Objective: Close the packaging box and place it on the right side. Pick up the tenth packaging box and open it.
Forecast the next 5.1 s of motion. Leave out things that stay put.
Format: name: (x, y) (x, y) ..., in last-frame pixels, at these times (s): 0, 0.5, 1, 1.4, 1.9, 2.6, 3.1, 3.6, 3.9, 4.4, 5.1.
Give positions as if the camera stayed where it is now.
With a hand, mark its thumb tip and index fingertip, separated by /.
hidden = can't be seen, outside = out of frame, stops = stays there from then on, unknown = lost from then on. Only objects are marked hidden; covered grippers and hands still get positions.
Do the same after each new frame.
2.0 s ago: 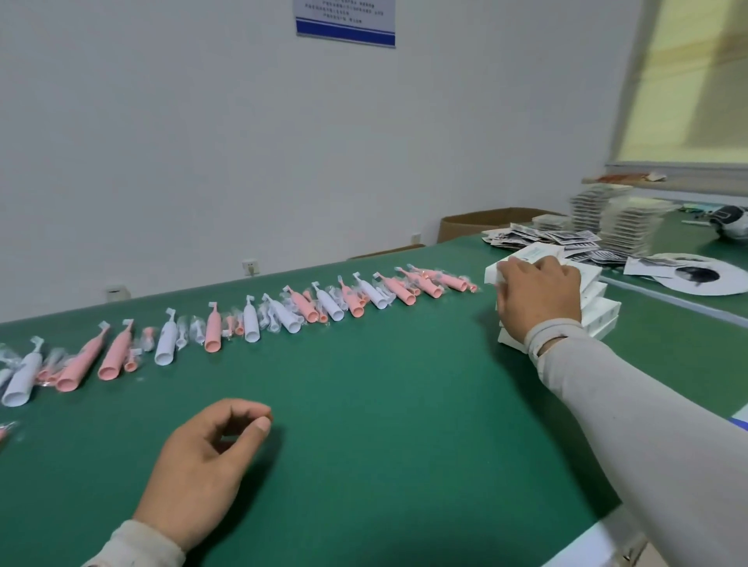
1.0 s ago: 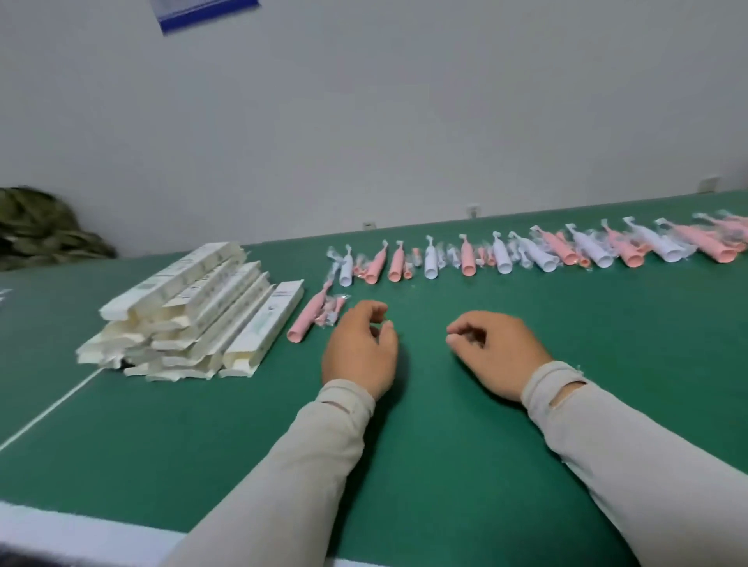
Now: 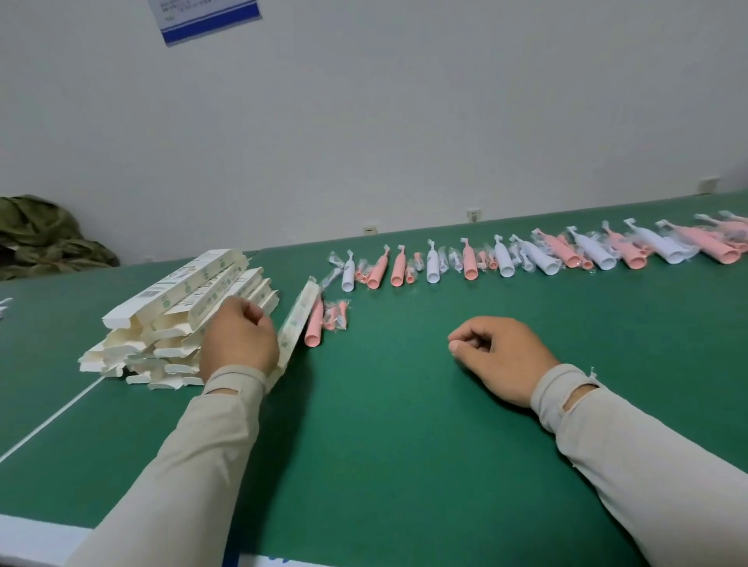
white toothbrush box: (293, 327) (284, 281) (489, 245) (446, 298) (376, 304) (379, 304) (386, 300) (380, 307) (380, 305) (401, 304) (473, 300)
left hand: (260, 316)/(259, 317) (283, 318)/(274, 308) (494, 317)/(492, 268) (448, 288)/(479, 301) (372, 271)/(406, 296) (376, 274)/(416, 301) (404, 274)/(427, 288) (387, 280)/(423, 300) (390, 278)/(416, 296) (410, 276)/(422, 283) (451, 340)/(437, 326)
right hand: (451, 346)/(451, 351) (450, 344)/(449, 349) (465, 294)/(461, 303) (464, 298)/(422, 322) (429, 338)/(432, 336) (416, 347)/(430, 343) (425, 342)/(436, 347) (429, 342)/(427, 323) (430, 339)/(425, 335) (431, 335)/(446, 332) (538, 258)/(526, 257)

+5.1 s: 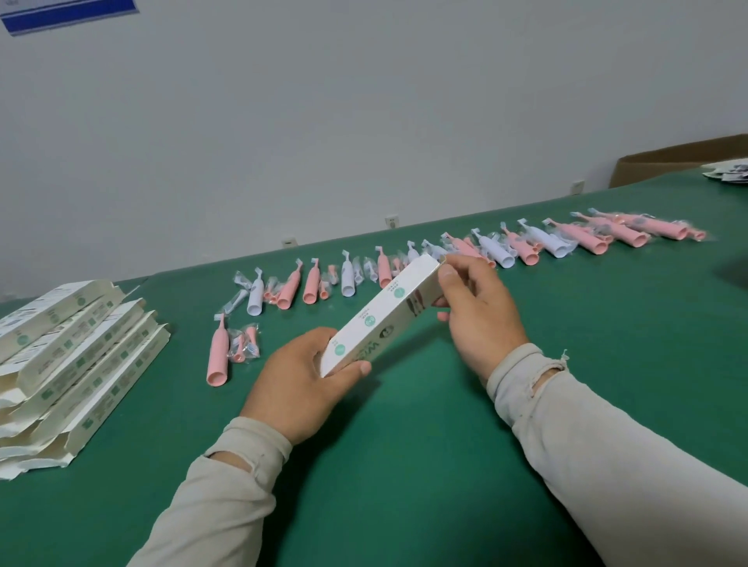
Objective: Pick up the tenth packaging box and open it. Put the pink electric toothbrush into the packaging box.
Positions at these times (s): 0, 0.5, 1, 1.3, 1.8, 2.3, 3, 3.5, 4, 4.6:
white toothbrush box: (383, 316) (395, 328) (329, 298) (152, 284) (139, 294) (257, 301) (368, 312) (367, 318) (367, 321) (376, 323)
pink electric toothbrush: (219, 353) (219, 353) (219, 353) (219, 353) (206, 351) (442, 346) (497, 248) (502, 270) (451, 299) (437, 314)
wrapped pink brush head: (251, 341) (251, 341) (251, 341) (251, 341) (251, 341) (251, 341) (251, 341) (251, 341) (251, 341) (352, 336)
left hand: (365, 361)/(350, 347) (381, 373)/(365, 335) (320, 353)/(288, 319) (185, 324)/(130, 323) (170, 331)/(118, 331) (270, 347)/(230, 314) (338, 351)/(322, 300) (339, 357)/(322, 313) (332, 357)/(322, 313) (344, 360)/(332, 314)
right hand: (444, 265)/(432, 264) (449, 281)/(432, 277) (416, 301)/(399, 309) (295, 341)/(274, 306) (226, 370)/(216, 345) (472, 359)/(440, 335) (485, 261)/(503, 271) (481, 267)/(492, 258) (487, 263)/(499, 266) (447, 314)/(438, 307)

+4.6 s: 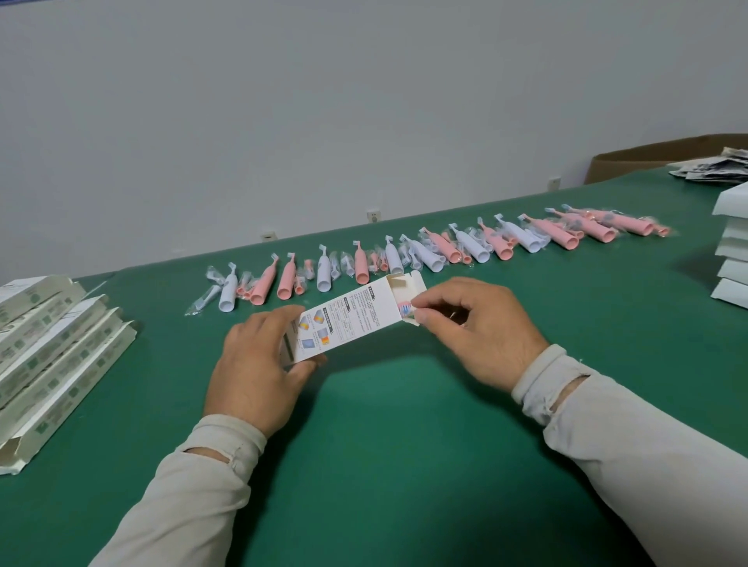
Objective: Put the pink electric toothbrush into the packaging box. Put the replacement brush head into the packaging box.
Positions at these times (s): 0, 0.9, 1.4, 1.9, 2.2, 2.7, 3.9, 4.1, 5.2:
white toothbrush box: (348, 319) (347, 314) (344, 317) (351, 318) (359, 322) (364, 325) (352, 321) (349, 320) (367, 326)
wrapped pink brush head: (467, 327) (464, 325) (439, 341) (435, 287) (442, 283) (428, 295) hidden hidden hidden
wrapped pink brush head: (458, 335) (458, 335) (458, 335) hidden hidden hidden (459, 329) (443, 269) hidden
left hand: (315, 357)/(303, 310) (313, 353)/(295, 314) (314, 354)/(296, 315) (319, 355)/(304, 313) (324, 360)/(314, 313) (335, 361)/(321, 314) (323, 359)/(308, 316) (313, 354)/(297, 311) (329, 364)/(319, 318)
right hand: (417, 309)/(409, 302) (458, 299)/(466, 307) (437, 344)/(445, 345) (437, 277)/(438, 255) (446, 272)/(451, 259) (426, 287)/(438, 283) (477, 332)/(482, 334) (467, 274)/(465, 278) (431, 337)/(412, 277)

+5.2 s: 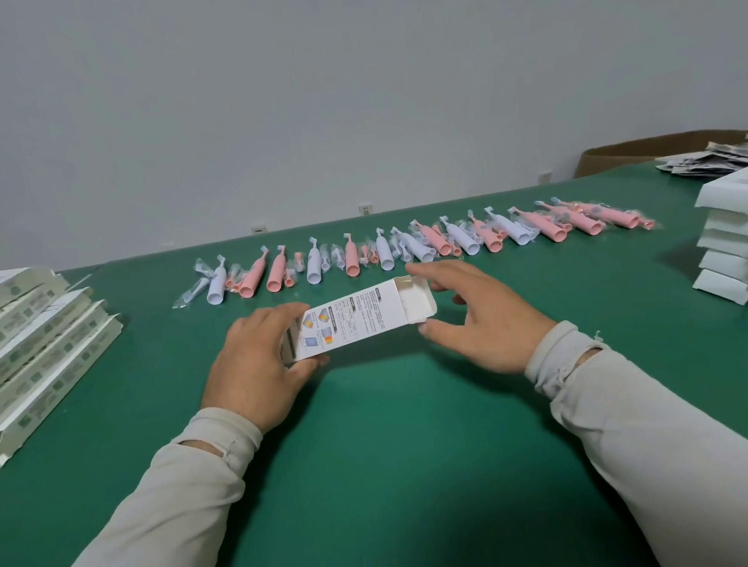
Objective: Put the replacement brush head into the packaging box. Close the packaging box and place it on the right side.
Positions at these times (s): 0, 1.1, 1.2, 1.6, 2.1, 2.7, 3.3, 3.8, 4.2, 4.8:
white toothbrush box: (356, 317) (352, 315) (352, 316) (353, 316) (354, 310) (421, 280) outside outside outside hidden
left hand: (319, 355)/(308, 309) (321, 351)/(305, 305) (320, 351)/(305, 304) (317, 351)/(303, 302) (327, 350)/(308, 296) (395, 322)/(365, 282) (422, 351)/(420, 323) (425, 351)/(423, 327) (390, 329)/(388, 316) (73, 351)/(43, 323)
right hand: (420, 327)/(402, 267) (406, 295)/(412, 295) (407, 294)/(413, 298) (410, 296)/(416, 301) (404, 295)/(407, 290) (412, 345)/(377, 299) outside outside (475, 301)/(470, 278) (296, 355)/(293, 360)

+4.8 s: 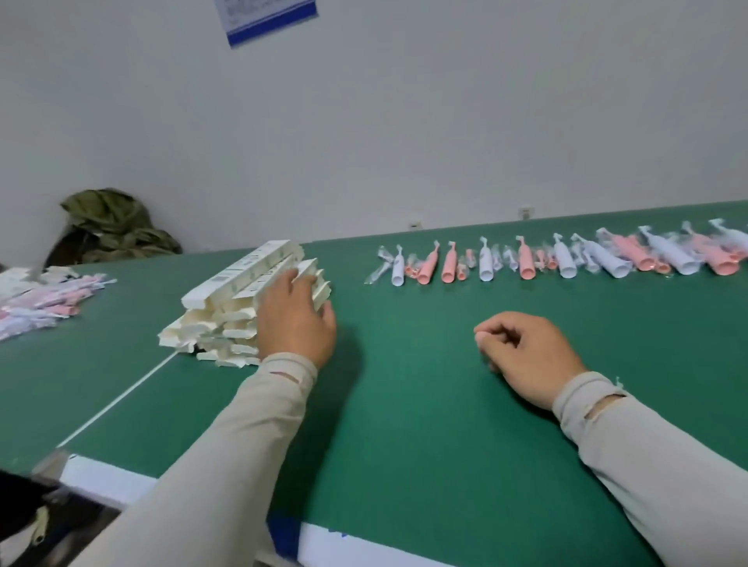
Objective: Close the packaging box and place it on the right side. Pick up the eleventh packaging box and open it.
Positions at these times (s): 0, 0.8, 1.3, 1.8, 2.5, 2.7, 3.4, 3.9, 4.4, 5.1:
white toothbrush box: (237, 272) (406, 229) (550, 298) (424, 312) (430, 291) (421, 293) (429, 291) (421, 302) (451, 295) (533, 296)
left hand: (325, 299)/(309, 277) (372, 232)/(355, 226) (500, 285)/(512, 299) (405, 272)/(431, 295) (442, 280)/(462, 289) (437, 281)/(455, 299) (452, 277)/(463, 291) (435, 282)/(450, 295) (460, 282)/(485, 291) (500, 336)/(488, 295)
right hand: (477, 338)/(476, 341) (486, 296)/(486, 297) (532, 277)/(503, 320) (474, 312)/(482, 329) (479, 323)/(477, 339) (472, 341)/(470, 344) (466, 333)/(481, 342) (470, 335)/(472, 328) (473, 329)/(487, 329) (616, 275)/(594, 276)

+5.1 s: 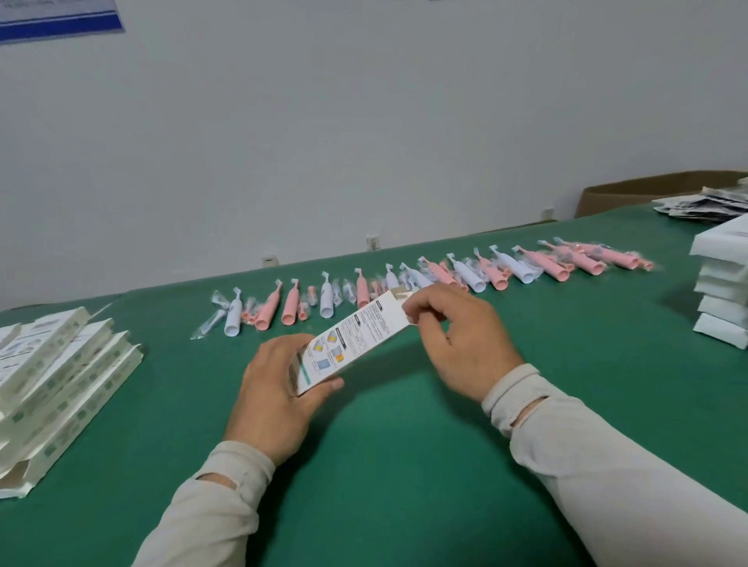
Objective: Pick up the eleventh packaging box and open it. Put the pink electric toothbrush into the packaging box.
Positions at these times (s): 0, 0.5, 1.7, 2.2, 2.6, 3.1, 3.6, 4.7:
white toothbrush box: (353, 340) (379, 342) (421, 288) (397, 269) (293, 291) (333, 335) (335, 347) (343, 349)
pink electric toothbrush: (615, 257) (615, 257) (594, 244) (528, 224) (402, 360) (465, 284) (451, 300) (403, 337)
wrapped pink brush head: (640, 263) (640, 263) hidden (518, 234) (404, 348) (420, 357) (420, 357) hidden
left hand: (336, 383)/(318, 341) (365, 381)/(351, 345) (416, 313)/(395, 291) (392, 304)/(363, 286) (299, 337)/(262, 316) (305, 379)/(286, 341) (309, 385)/(296, 341) (316, 385)/(303, 343)
right hand: (421, 309)/(403, 312) (456, 315)/(431, 282) (594, 254)/(611, 259) (527, 240)/(530, 231) (409, 362)/(412, 356) (458, 284)/(458, 303) (432, 306)/(438, 296) (416, 342)/(400, 336)

